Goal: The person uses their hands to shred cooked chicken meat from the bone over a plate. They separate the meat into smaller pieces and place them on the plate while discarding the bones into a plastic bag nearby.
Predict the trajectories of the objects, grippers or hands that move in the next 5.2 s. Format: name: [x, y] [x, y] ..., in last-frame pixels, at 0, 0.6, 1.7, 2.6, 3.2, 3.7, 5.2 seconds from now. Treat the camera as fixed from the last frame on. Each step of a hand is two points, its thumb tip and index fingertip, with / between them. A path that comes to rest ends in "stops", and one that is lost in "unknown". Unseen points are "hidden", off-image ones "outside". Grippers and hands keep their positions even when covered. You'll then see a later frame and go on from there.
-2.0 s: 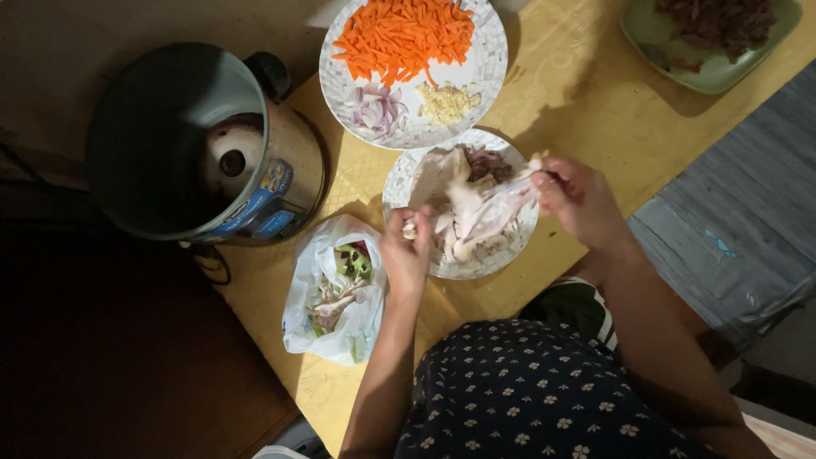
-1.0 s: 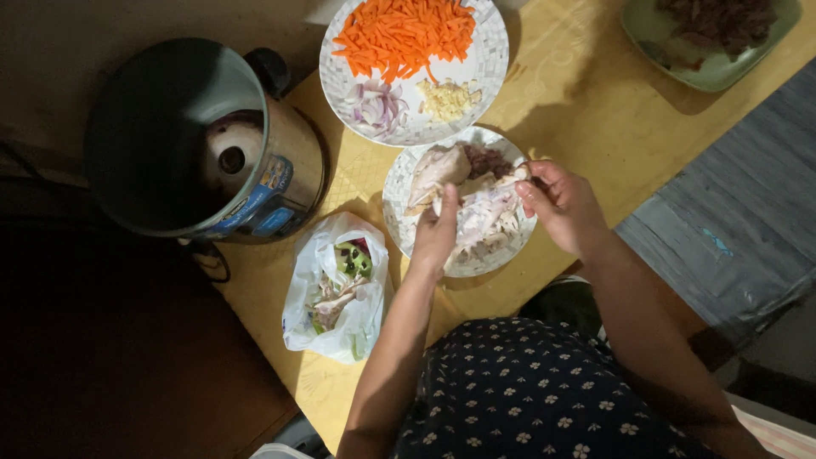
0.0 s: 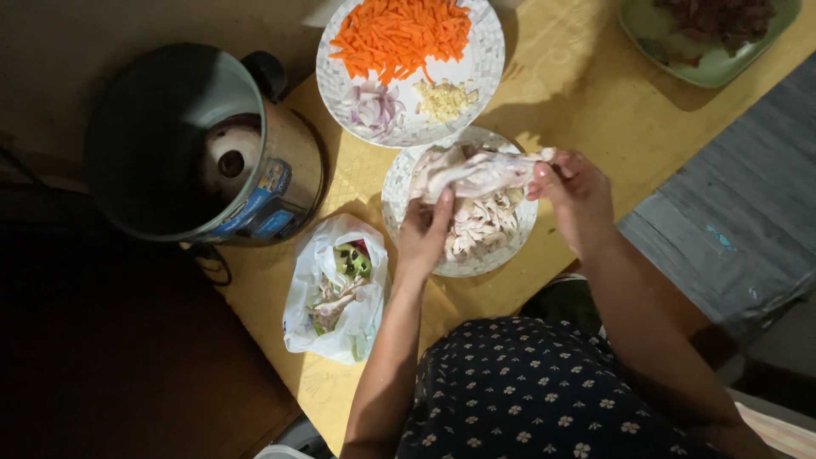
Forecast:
bone-in cooked chicken piece: [482, 172] [465, 190] [442, 201] [502, 174] [585, 150] [524, 167] [417, 220]
left hand: [457, 191]/[447, 202] [444, 195]/[452, 214] [437, 224]/[451, 234] [412, 228]/[427, 236] [382, 234]/[400, 252] [454, 223]/[437, 210] [442, 225]/[444, 251]
right hand: [542, 174]/[544, 169] [510, 188]/[511, 179] [485, 208]/[495, 193] [555, 165]/[573, 160] [636, 146]/[645, 137] [580, 157]/[579, 158] [478, 220]/[467, 207]

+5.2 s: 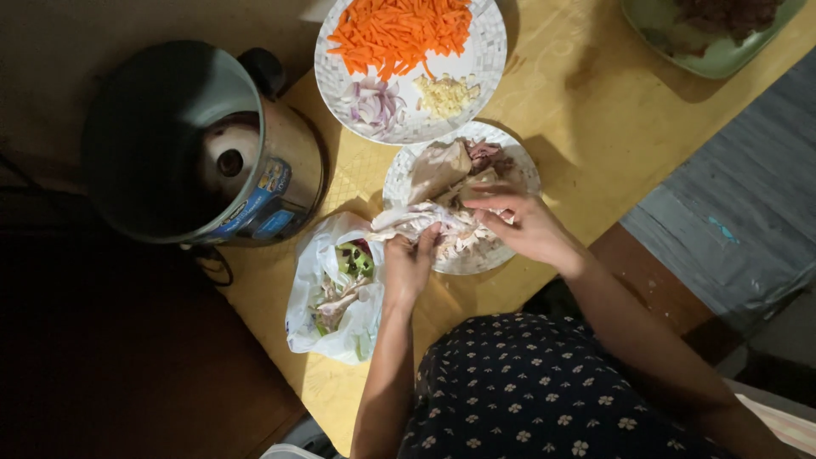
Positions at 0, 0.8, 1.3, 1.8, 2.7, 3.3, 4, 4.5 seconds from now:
bone-in cooked chicken piece: [418, 219] [433, 207] [406, 211] [433, 211] [458, 223] [458, 212] [437, 222] [436, 233]
left hand: [444, 224]/[446, 251] [451, 225]/[446, 242] [434, 215]/[437, 232] [447, 206]/[452, 219] [459, 225]/[455, 214] [459, 224]/[457, 231] [426, 216]/[438, 230] [425, 212]/[432, 232]
right hand: [480, 219]/[469, 206] [465, 246]/[464, 231] [489, 216]/[472, 194] [463, 208]/[465, 217] [468, 216]/[474, 222] [472, 214]/[476, 213] [472, 205]/[467, 194] [461, 214]/[452, 190]

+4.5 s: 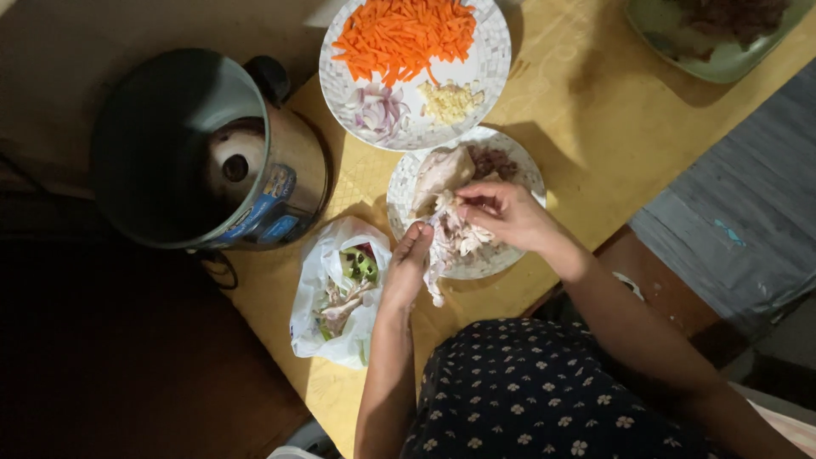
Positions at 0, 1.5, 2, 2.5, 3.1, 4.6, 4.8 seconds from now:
left hand: [429, 219]/[436, 239] [454, 229]/[454, 236] [460, 228]/[458, 230] [454, 238]/[445, 237] [453, 240]/[451, 240] [460, 257]/[461, 257] [457, 255]/[458, 253]
right hand: [465, 221]/[456, 197] [491, 215]/[475, 210] [478, 223]/[469, 214] [457, 239]/[442, 220] [465, 244]/[459, 234] [487, 254]/[484, 252] [473, 229]/[478, 241]

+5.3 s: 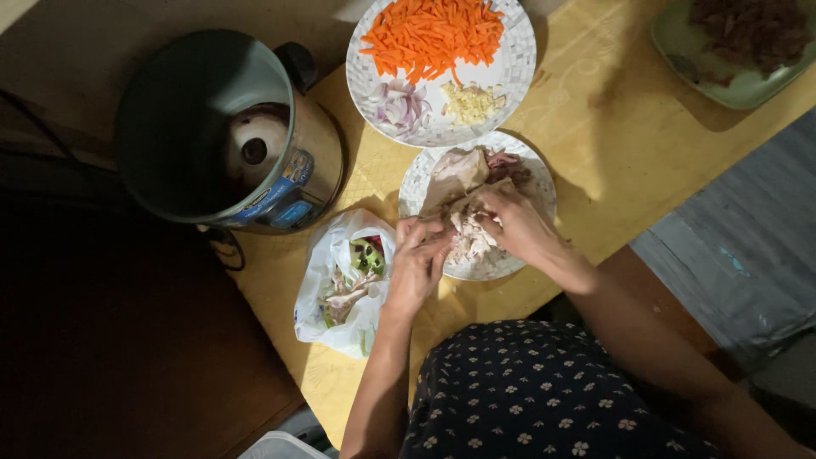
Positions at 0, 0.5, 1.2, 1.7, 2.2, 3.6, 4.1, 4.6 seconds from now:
bone-in cooked chicken piece: [449, 229] [456, 234] [435, 228] [426, 216] [441, 224] [456, 215] stops
left hand: [452, 247]/[458, 241] [452, 247]/[465, 244] [440, 235]/[447, 235] [398, 222]/[404, 216] [422, 218]/[430, 211] [460, 225]/[458, 225] [451, 221]/[457, 215] [462, 222]/[462, 233]
right hand: [482, 220]/[480, 207] [484, 246]/[475, 237] [500, 202]/[494, 193] [487, 208]/[482, 203] [460, 246]/[455, 218] [468, 240]/[473, 242] [497, 221]/[491, 219] [479, 240]/[482, 243]

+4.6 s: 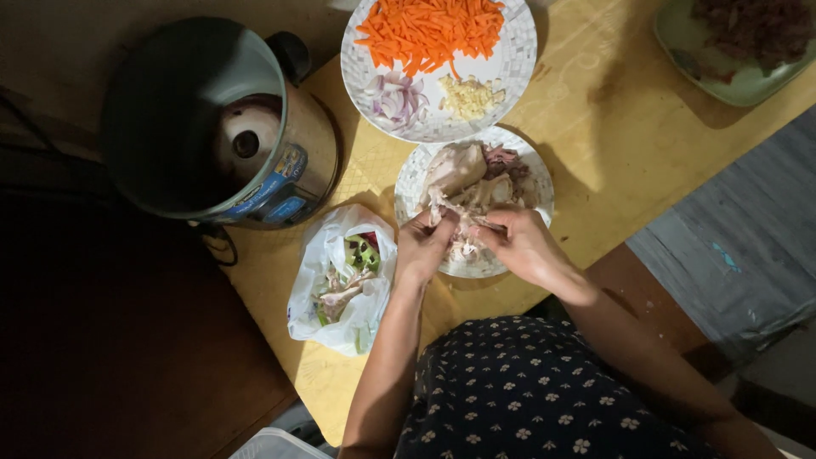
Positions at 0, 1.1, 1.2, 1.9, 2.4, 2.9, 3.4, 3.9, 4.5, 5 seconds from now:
bone-in cooked chicken piece: [453, 210] [457, 210] [442, 217] [335, 277] [357, 274] stops
small chicken scrap: hidden hidden hidden hidden [429, 237] [444, 230] [471, 218] [461, 218] stops
left hand: [456, 218]/[457, 229] [470, 231]/[454, 221] [465, 237]/[449, 224] [451, 248]/[442, 234] [433, 240]/[438, 231] [449, 243]/[454, 234] [474, 221]/[468, 234] [465, 219]/[462, 222] [465, 229]/[461, 240] [463, 235]/[461, 229]
right hand: [473, 237]/[477, 239] [476, 217]/[480, 205] [465, 226]/[465, 217] [349, 292]/[338, 286] [476, 223]/[476, 209] [500, 199]/[499, 191] [483, 224]/[481, 211] [473, 226]/[469, 210] [477, 227]/[476, 228] [474, 212]/[471, 209]

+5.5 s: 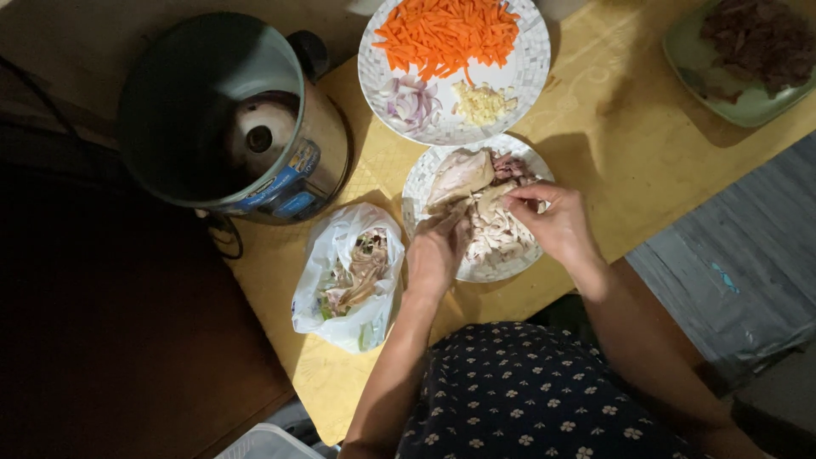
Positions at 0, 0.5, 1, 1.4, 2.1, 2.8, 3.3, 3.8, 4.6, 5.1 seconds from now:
boneless chunk of chicken meat: [493, 196] [493, 196] [495, 197] [482, 207] [477, 212] [479, 209] [463, 214] [459, 218] [486, 225] [481, 229]
small chicken scrap: [502, 200] [365, 258] hidden hidden hidden hidden hidden hidden hidden hidden
left hand: [466, 227]/[463, 223] [474, 258]/[463, 243] [456, 261]/[455, 253] [476, 227]/[472, 204] [474, 226]/[469, 226] [480, 226]/[474, 231] [463, 218]/[459, 232] [471, 229]/[466, 221] [494, 242]/[485, 238] [483, 247]/[479, 248]
right hand: [508, 207]/[507, 197] [373, 272]/[369, 275] [514, 202]/[495, 185] [496, 213]/[490, 207] [492, 224]/[484, 223] [489, 222]/[504, 219] [531, 183]/[536, 186] [537, 201]/[526, 201] [507, 245]/[509, 246] [506, 235]/[516, 235]

